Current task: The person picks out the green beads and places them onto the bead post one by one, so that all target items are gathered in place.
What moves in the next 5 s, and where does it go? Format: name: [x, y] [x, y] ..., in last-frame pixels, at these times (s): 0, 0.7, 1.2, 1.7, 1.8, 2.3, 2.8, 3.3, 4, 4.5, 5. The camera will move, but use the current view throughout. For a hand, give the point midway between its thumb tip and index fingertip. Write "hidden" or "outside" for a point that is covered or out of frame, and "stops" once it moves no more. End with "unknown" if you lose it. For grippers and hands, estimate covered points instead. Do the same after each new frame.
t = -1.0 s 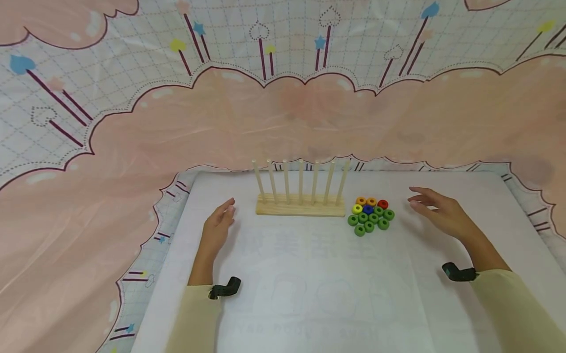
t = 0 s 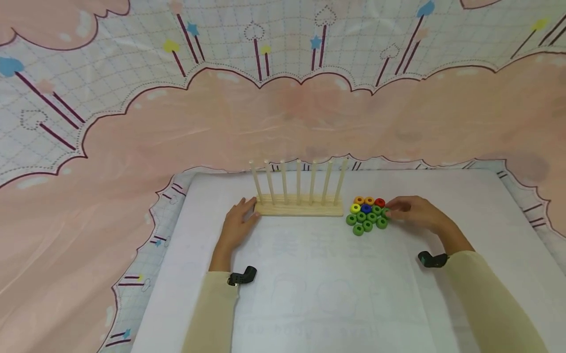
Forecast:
green bead: [386, 212] [386, 214] [388, 211] [391, 202] [390, 201] [385, 192] [384, 178] [373, 169] [357, 157] [342, 155] [332, 158]
right hand: [378, 211] [379, 214] [381, 212] [383, 202] [382, 200] [378, 192] [376, 175] [364, 165] [349, 154] [336, 152] [325, 156]

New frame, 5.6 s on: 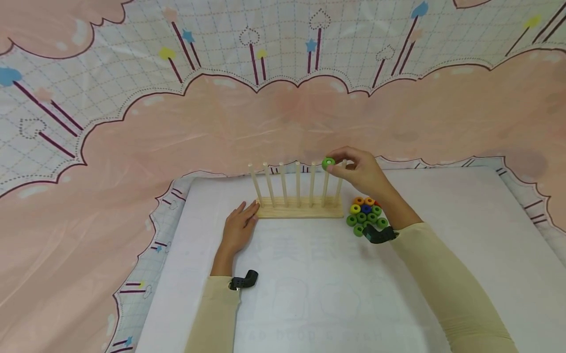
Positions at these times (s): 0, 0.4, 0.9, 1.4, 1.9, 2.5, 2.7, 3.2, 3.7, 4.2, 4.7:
green bead: [328, 164] [328, 164] [327, 165] [323, 205] stops
right hand: [321, 163] [320, 163] [320, 164] [321, 164] [340, 174] [370, 194] [371, 201] stops

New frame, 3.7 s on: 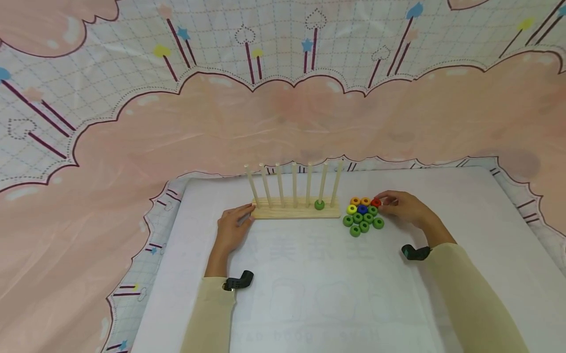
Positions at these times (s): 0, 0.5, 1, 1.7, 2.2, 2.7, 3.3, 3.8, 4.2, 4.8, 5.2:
red bead: [376, 202] [376, 202] [376, 201] [376, 190] [374, 181] [368, 171] [371, 178] [380, 200] [379, 204] stops
right hand: [370, 204] [370, 205] [370, 203] [370, 191] [368, 181] [362, 169] [363, 176] [371, 201] [370, 205] [366, 212] [366, 207]

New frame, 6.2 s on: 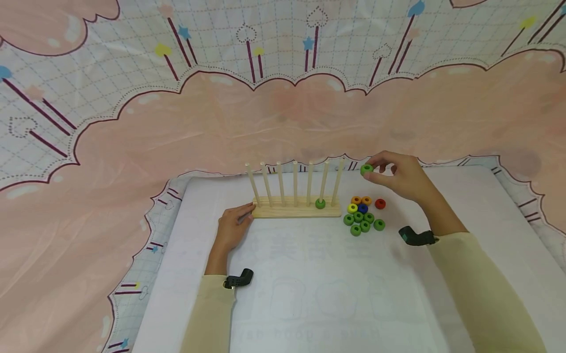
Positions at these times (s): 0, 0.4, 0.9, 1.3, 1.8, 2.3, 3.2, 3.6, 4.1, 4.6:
green bead: [366, 170] [353, 155] [332, 155] [327, 159] [327, 163] [326, 162] [321, 200] stops
right hand: [358, 171] [346, 154] [326, 155] [321, 161] [320, 165] [320, 164] [344, 176] [359, 191] [370, 209] [373, 223]

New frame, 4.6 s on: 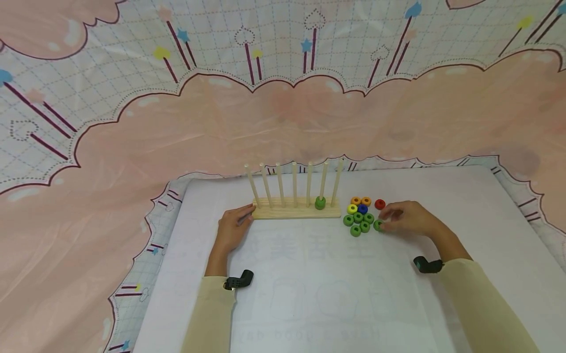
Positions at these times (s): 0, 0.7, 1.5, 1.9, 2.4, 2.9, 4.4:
green bead: [378, 225] [379, 225] [379, 224] [380, 222] [379, 216] [375, 207] [357, 170]
right hand: [373, 223] [372, 225] [373, 224] [374, 221] [373, 216] [370, 208] [350, 170]

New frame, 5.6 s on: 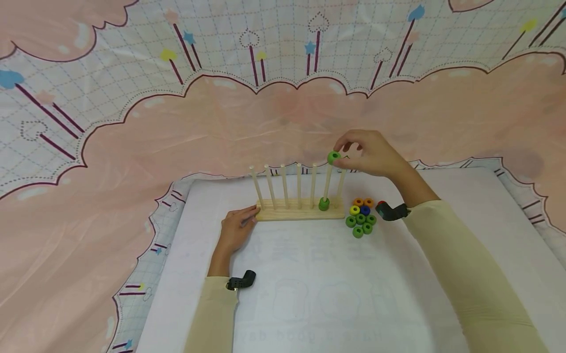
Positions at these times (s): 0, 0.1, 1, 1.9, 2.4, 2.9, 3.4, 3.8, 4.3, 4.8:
green bead: [333, 158] [331, 159] [328, 167] [329, 167] [325, 198] stops
right hand: [328, 157] [326, 159] [322, 167] [322, 166] [324, 168] [341, 179] [358, 197] [363, 212] [364, 220] [365, 221]

